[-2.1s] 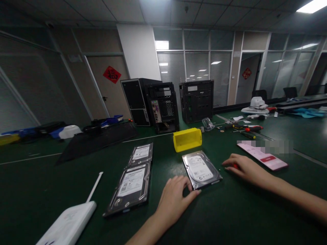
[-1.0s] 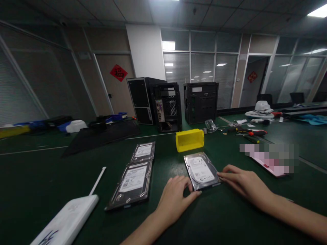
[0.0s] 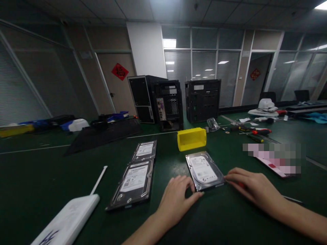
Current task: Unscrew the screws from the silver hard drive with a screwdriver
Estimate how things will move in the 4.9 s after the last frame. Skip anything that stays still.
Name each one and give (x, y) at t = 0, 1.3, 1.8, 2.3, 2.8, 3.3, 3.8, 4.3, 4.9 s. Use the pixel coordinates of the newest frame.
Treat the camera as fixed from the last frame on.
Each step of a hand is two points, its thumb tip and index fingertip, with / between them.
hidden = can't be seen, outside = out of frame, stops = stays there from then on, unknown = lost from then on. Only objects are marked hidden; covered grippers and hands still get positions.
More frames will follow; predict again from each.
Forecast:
orange and black screwdriver: (244, 185) (243, 184) (243, 184) (263, 153) (237, 143) (233, 147) (229, 148) (228, 148) (294, 177)
right hand: (234, 184)/(224, 180) (233, 182)/(225, 182) (233, 182)/(224, 180) (249, 154)/(240, 146) (235, 137)/(231, 122) (230, 142)/(223, 129) (226, 145)/(220, 135) (225, 144)/(215, 133) (291, 182)/(279, 163)

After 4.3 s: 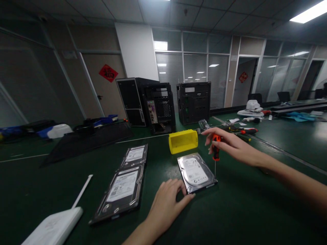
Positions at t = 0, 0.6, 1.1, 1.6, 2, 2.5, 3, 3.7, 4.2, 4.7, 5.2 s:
orange and black screwdriver: (216, 150) (278, 174) (282, 174) (286, 140) (227, 140) (221, 150) stops
right hand: (213, 146)/(204, 136) (275, 179)/(265, 161) (274, 175)/(265, 157) (273, 125)/(272, 116) (228, 130)/(229, 119) (220, 145)/(220, 135) (221, 145)/(216, 130) (217, 146)/(217, 127) (222, 141)/(217, 133) (225, 137)/(215, 132) (223, 137)/(216, 127)

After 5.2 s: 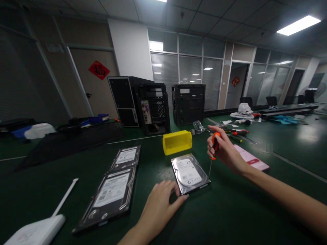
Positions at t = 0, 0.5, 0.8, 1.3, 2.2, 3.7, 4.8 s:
orange and black screwdriver: (214, 151) (213, 151) (210, 152) (212, 152) (207, 152) (213, 154) (216, 154)
right hand: (217, 138)/(210, 129) (212, 140)/(210, 137) (213, 138)/(205, 137) (214, 138)/(205, 137) (207, 134)/(199, 136) (217, 135)/(207, 139) (215, 141)/(212, 139)

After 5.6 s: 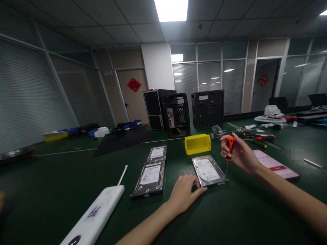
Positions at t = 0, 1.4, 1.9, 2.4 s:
right hand: (232, 136)/(224, 139) (233, 136)/(225, 139) (226, 142)/(226, 139) (227, 139)/(228, 136)

